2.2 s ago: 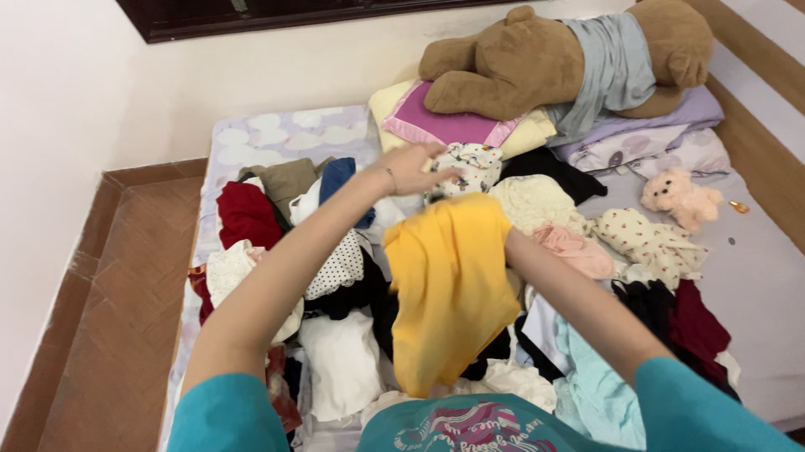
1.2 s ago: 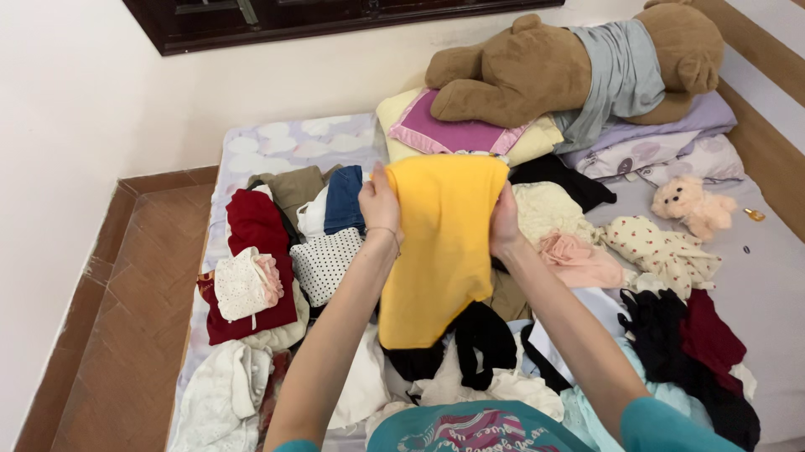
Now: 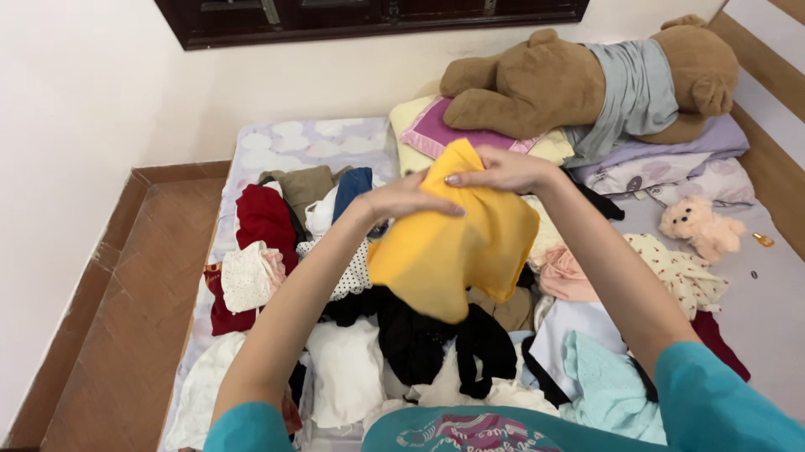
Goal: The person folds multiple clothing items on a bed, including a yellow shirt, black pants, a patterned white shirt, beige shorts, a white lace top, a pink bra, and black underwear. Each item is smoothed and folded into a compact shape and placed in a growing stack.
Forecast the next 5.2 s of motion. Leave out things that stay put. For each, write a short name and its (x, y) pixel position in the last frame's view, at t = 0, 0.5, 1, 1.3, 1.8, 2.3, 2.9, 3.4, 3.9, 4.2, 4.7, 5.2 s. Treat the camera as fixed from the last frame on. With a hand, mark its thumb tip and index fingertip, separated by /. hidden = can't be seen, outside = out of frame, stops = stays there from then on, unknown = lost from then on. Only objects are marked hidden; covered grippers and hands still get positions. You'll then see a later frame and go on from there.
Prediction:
yellow shirt: (453, 239) (450, 239) (458, 224) (480, 212) (461, 212) (452, 229) (403, 257) (436, 268) (446, 284) (439, 280) (439, 263) (453, 260)
left hand: (458, 211)/(447, 166) (434, 209)/(441, 214) (447, 194)/(464, 197) (469, 193)/(492, 190) (434, 221)/(452, 221) (427, 219)/(441, 222) (387, 237)/(429, 228) (371, 249)/(424, 230) (385, 271)/(434, 256) (366, 268)/(405, 238) (387, 247)/(434, 234) (411, 237)/(448, 231)
right hand: (453, 183)/(444, 186) (453, 163)/(461, 159) (475, 190)/(441, 190) (513, 206)/(496, 183) (485, 196)/(467, 197) (448, 209)/(450, 182) (454, 219)/(439, 224) (491, 223)/(452, 235) (504, 200)/(507, 207) (488, 237)/(508, 237) (495, 225)/(471, 231) (476, 233)/(457, 244)

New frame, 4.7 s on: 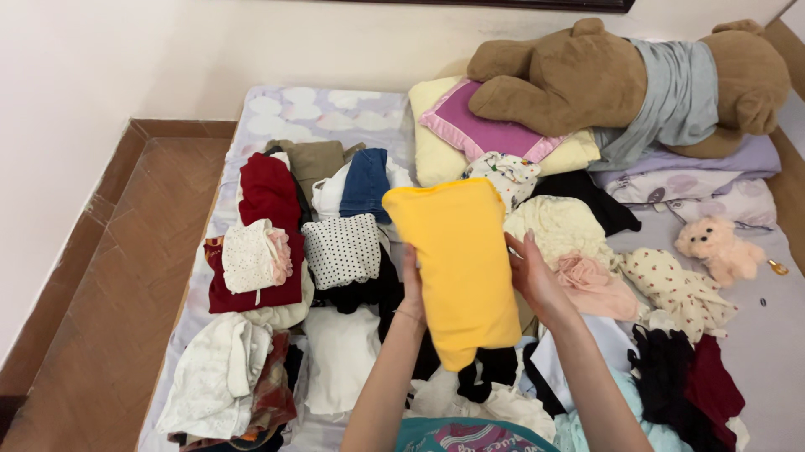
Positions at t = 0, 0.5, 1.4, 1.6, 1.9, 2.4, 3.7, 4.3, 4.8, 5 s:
yellow shirt: (459, 267) (474, 266) (447, 266) (446, 276) (429, 270) (383, 252) (376, 184) (367, 173) (365, 167) (364, 161)
left hand: (407, 245)/(457, 236) (434, 238)/(471, 234) (392, 258)/(438, 265) (437, 278)/(449, 273) (424, 277)/(433, 269) (387, 276)/(385, 256) (370, 193)/(379, 199) (364, 189)/(344, 196) (361, 179)/(340, 191) (360, 173)/(341, 185)
right hand: (525, 236)/(496, 237) (503, 242)/(479, 248) (480, 258)/(465, 256) (473, 266)/(475, 246) (457, 266)/(457, 243) (412, 231)/(407, 220) (405, 172)/(396, 177) (379, 195)/(385, 191) (382, 177)/(387, 177) (380, 171)/(393, 156)

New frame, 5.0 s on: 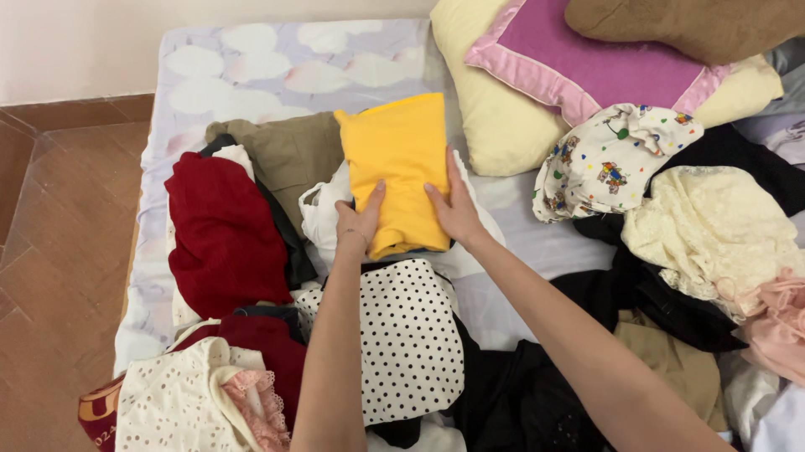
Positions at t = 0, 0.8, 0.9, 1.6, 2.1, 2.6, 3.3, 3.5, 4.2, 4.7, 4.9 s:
yellow shirt: (396, 173) (399, 184) (403, 183) (446, 212) stops
black shorts: (642, 291) (642, 291) (642, 291) (618, 315) (750, 397) outside outside outside outside outside outside
left hand: (385, 190)/(346, 207) (449, 204)/(424, 154) (451, 204)/(425, 155) (529, 236)/(512, 184) outside unknown
right hand: (428, 186)/(448, 151) (493, 228)/(495, 189) (523, 231)/(525, 192) (704, 346)/(719, 327) outside outside unknown

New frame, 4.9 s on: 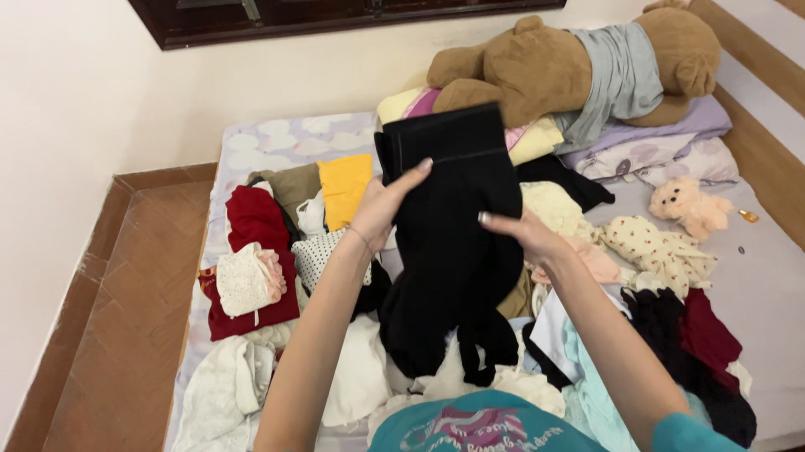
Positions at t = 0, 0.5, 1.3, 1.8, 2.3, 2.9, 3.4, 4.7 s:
black shorts: (453, 220) (448, 231) (463, 215) (471, 233) (464, 249) (459, 229) (430, 230) (375, 229)
left hand: (422, 168)/(428, 172) (427, 191)/(430, 187) (418, 208)/(401, 190) (428, 239)/(417, 196) (405, 251)/(389, 193) (398, 222)/(370, 226) (386, 228)/(415, 217) (347, 228)/(370, 220)
right hand: (483, 219)/(476, 199) (485, 221)/(479, 200) (502, 179)/(499, 174) (522, 205)/(515, 175) (511, 219)/(506, 194) (484, 202)/(486, 183) (461, 264)/(458, 242) (431, 253)/(417, 255)

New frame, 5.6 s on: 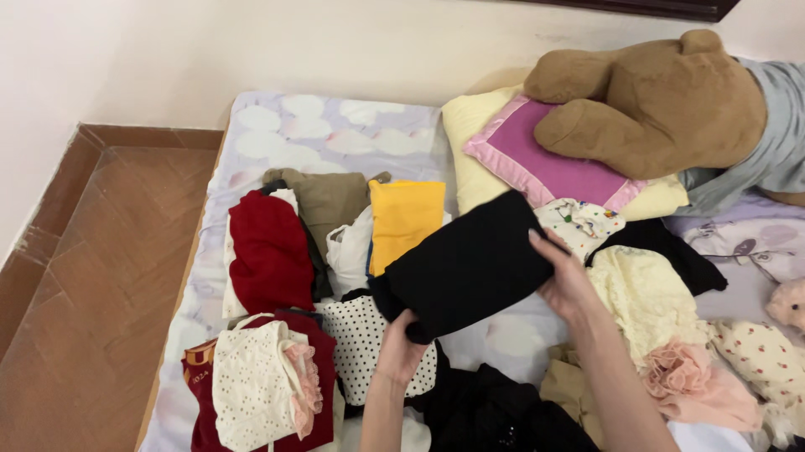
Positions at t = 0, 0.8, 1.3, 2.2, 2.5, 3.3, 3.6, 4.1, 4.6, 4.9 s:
black shorts: (465, 266) (412, 222) (391, 227) (400, 217) (399, 205) (406, 215) stops
white cartoon-print shirt: (581, 225) (581, 225) (581, 225) (581, 225) (557, 224) (522, 291) (544, 423) (705, 398) outside outside
left hand: (414, 309)/(425, 301) (353, 265)/(372, 264) (382, 251)/(369, 239) (422, 264)/(416, 226) (422, 253)/(418, 216) (423, 254)/(417, 219) (445, 253)/(430, 215) (626, 398)/(631, 396) outside outside
right hand: (534, 235)/(528, 226) (428, 216)/(423, 215) (408, 228)/(416, 220) (477, 238)/(477, 234) (521, 250)/(526, 234) (530, 286)/(554, 280) (573, 409)/(557, 400) outside/(683, 451) outside/(708, 426) outside

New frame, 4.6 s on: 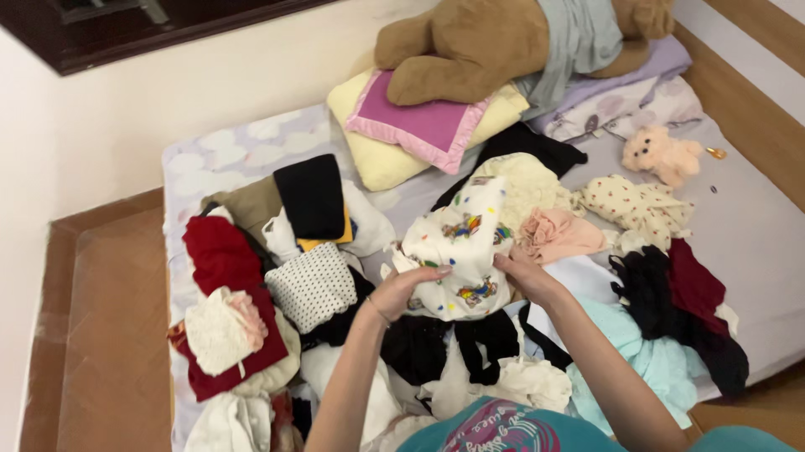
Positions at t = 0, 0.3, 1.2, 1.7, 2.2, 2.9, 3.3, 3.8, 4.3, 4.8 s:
white cartoon-print shirt: (458, 254) (446, 289) (457, 325) (474, 323) (475, 272) (406, 315) (410, 338) (330, 302) (292, 264) (270, 272)
left hand: (440, 269)/(450, 262) (409, 284)/(408, 263) (404, 257)/(397, 245) (399, 266)/(386, 266) (427, 277)/(409, 237) (381, 289)/(338, 286) (409, 338)/(406, 317) (348, 317)/(331, 292) (321, 288)/(309, 269) (302, 284)/(283, 264)
right hand: (493, 256)/(483, 237) (502, 227)/(497, 213) (493, 253)/(480, 217) (491, 234)/(487, 227) (518, 185)/(517, 153) (467, 252)/(456, 239) (472, 297)/(464, 288) (402, 293)/(397, 270) (374, 266)/(377, 239) (372, 272)/(372, 245)

